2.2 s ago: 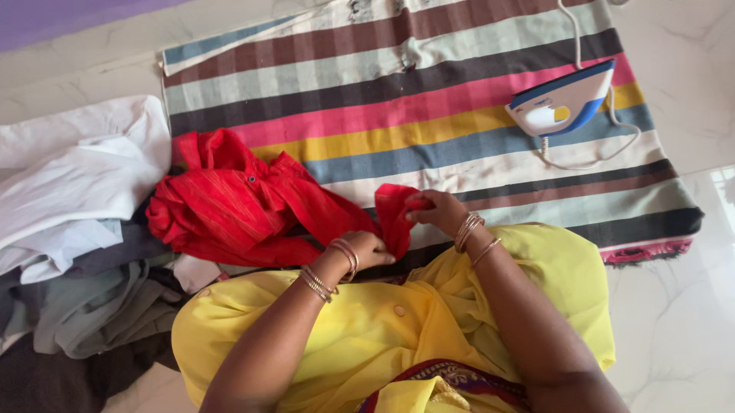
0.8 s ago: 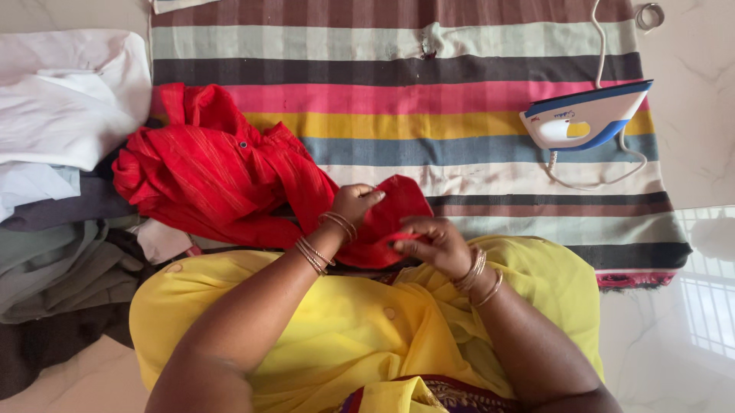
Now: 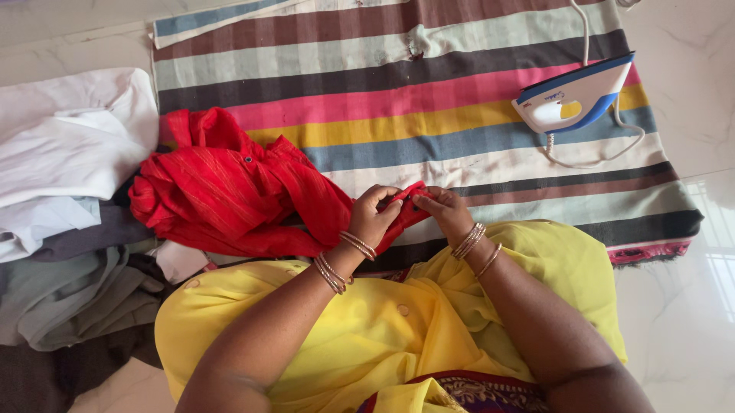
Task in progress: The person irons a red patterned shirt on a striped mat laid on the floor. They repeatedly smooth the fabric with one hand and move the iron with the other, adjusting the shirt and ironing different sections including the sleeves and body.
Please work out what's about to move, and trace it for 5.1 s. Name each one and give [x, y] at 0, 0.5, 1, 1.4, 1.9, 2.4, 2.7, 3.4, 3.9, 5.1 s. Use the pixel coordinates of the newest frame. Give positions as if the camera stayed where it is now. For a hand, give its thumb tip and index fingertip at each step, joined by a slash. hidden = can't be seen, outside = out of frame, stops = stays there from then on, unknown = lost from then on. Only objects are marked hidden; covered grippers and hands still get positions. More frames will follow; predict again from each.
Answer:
left hand: [399, 202]/[400, 193] [405, 204]/[403, 199] [404, 207]/[397, 207] [400, 207]/[396, 204] [402, 200]/[395, 195] [391, 195]/[389, 194] [390, 197]/[386, 193] [398, 197]/[393, 190] [393, 195]/[391, 189] [426, 234]/[422, 196]
right hand: [418, 198]/[412, 201] [415, 200]/[410, 199] [409, 208]/[408, 206] [405, 210]/[405, 203] [409, 204]/[405, 197] [404, 209]/[403, 194] [401, 211]/[403, 197] [406, 207]/[405, 199] [403, 206]/[404, 197] [436, 181]/[430, 177]

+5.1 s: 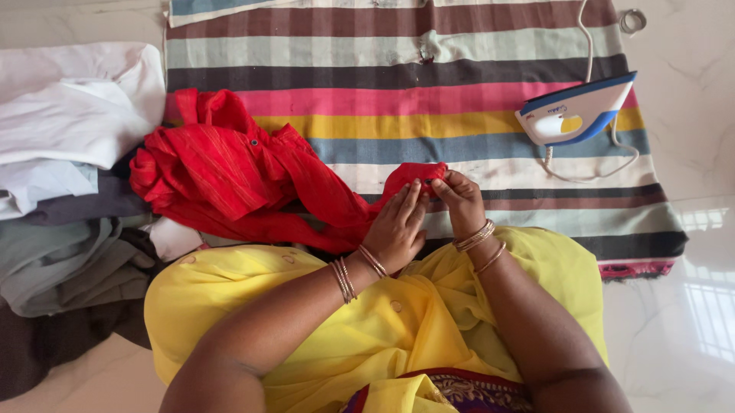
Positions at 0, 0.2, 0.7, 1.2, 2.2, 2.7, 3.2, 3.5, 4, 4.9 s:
red patterned shirt: [235, 178] [229, 180] [225, 181] [230, 180] [219, 190] [261, 202] [274, 198] [262, 193] [260, 191] [271, 194]
left hand: [424, 232]/[424, 193] [416, 215]/[407, 189] [408, 206]/[405, 194] [395, 181]/[388, 184] [282, 171]/[284, 171] [207, 164]/[209, 161] [179, 139]/[176, 131] [181, 142]/[178, 139] [147, 159]/[148, 146] [78, 153]/[103, 146]
right hand: [437, 181]/[431, 177] [429, 186]/[423, 182] [434, 183]/[425, 192] [409, 204]/[419, 192] [547, 188]/[552, 146] [681, 236]/[682, 241] [461, 210]/[455, 197] [426, 219]/[436, 200] [446, 200]/[454, 190] [528, 206]/[526, 197]

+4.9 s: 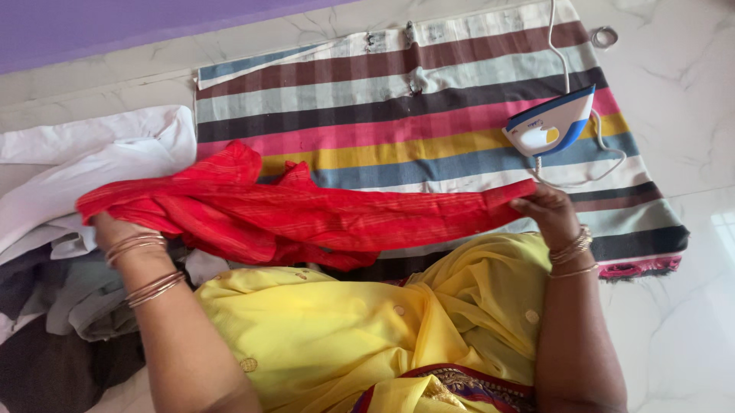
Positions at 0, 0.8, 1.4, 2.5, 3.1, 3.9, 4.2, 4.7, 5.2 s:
red patterned shirt: [270, 212] [303, 159] [293, 158] [311, 163] [319, 162] stops
blue and white iron: [552, 124] [552, 124] [552, 124] [552, 124] [586, 99] [502, 140] [508, 132] [469, 132] [458, 128]
left hand: [106, 192]/[128, 184] [285, 215]/[285, 193] [353, 142]/[347, 125] [400, 128]/[395, 101] [412, 147]/[389, 124] [405, 156]/[386, 132] [399, 157]/[380, 134] stops
right hand: [517, 203]/[514, 194] [554, 167]/[553, 165] [522, 177]/[530, 187] [563, 174]/[574, 164] [586, 133]/[617, 115] [515, 152]/[512, 137] [524, 145]/[530, 128] [496, 140]/[488, 128] [485, 134]/[478, 124]

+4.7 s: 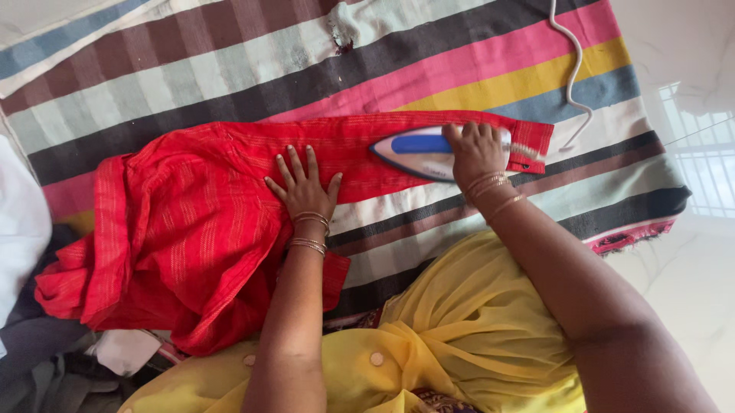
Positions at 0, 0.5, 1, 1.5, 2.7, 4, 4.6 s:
red patterned shirt: [235, 209] [235, 205] [234, 201] [212, 210] [201, 226] [191, 207] [198, 209]
blue and white iron: [431, 151] [415, 148] [391, 153] [419, 139] [344, 167] [457, 126] [546, 127]
left hand: [341, 173]/[307, 146] [337, 171]/[308, 145] [327, 169]/[307, 142] [290, 174]/[265, 152] [267, 190]/[236, 170] [260, 187]/[230, 167] [260, 186]/[231, 167]
right hand: [462, 144]/[450, 129] [447, 139]/[437, 124] [427, 143]/[414, 128] [440, 143]/[433, 99] [382, 166]/[356, 134] [489, 137]/[482, 94] [563, 136]/[580, 89]

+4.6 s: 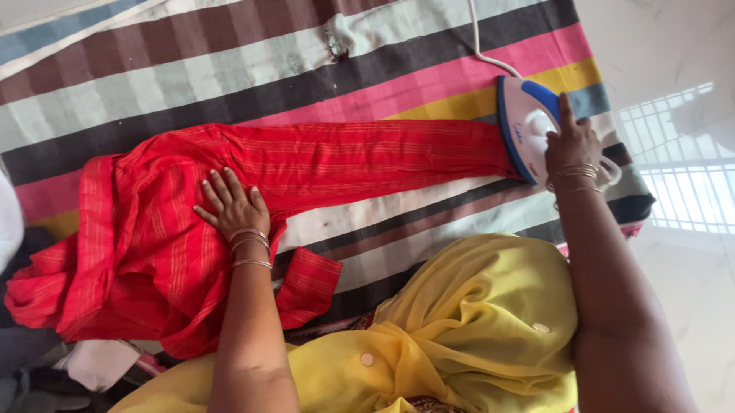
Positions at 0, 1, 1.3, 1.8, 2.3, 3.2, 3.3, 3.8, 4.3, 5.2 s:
blue and white iron: [534, 128] [483, 135] [413, 169] [395, 169] [355, 179] [310, 162] [313, 182] [303, 173] [379, 170] [467, 105]
right hand: [546, 138]/[561, 95] [503, 147]/[506, 104] [441, 171]/[423, 142] [423, 167]/[403, 140] [392, 174]/[361, 155] [353, 164]/[314, 138] [353, 185]/[313, 155] [346, 172]/[305, 147] [414, 169]/[386, 142] [496, 117]/[486, 76]

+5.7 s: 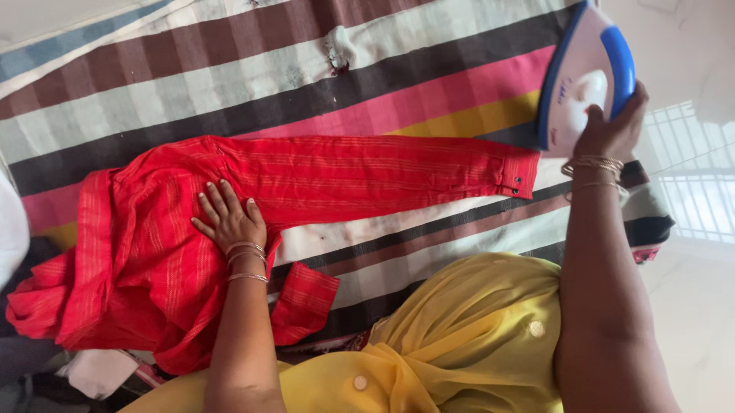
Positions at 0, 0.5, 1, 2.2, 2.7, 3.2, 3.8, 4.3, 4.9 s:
red patterned shirt: [184, 224] [181, 225] [189, 227] [150, 381] [255, 366] [322, 343] [284, 233] [271, 231] [289, 275]
blue and white iron: [586, 83] [567, 74] [568, 111] stops
left hand: [251, 201]/[221, 182] [248, 201]/[217, 182] [254, 196]/[223, 178] [115, 305]/[200, 206] unknown
right hand: [591, 112]/[635, 83] [554, 98]/[590, 76] [552, 137]/[581, 129] [366, 271]/[375, 233] [343, 256]/[336, 244] [487, 243]/[577, 143] [373, 284]/[366, 249] [382, 247]/[384, 233] [502, 262]/[541, 249]

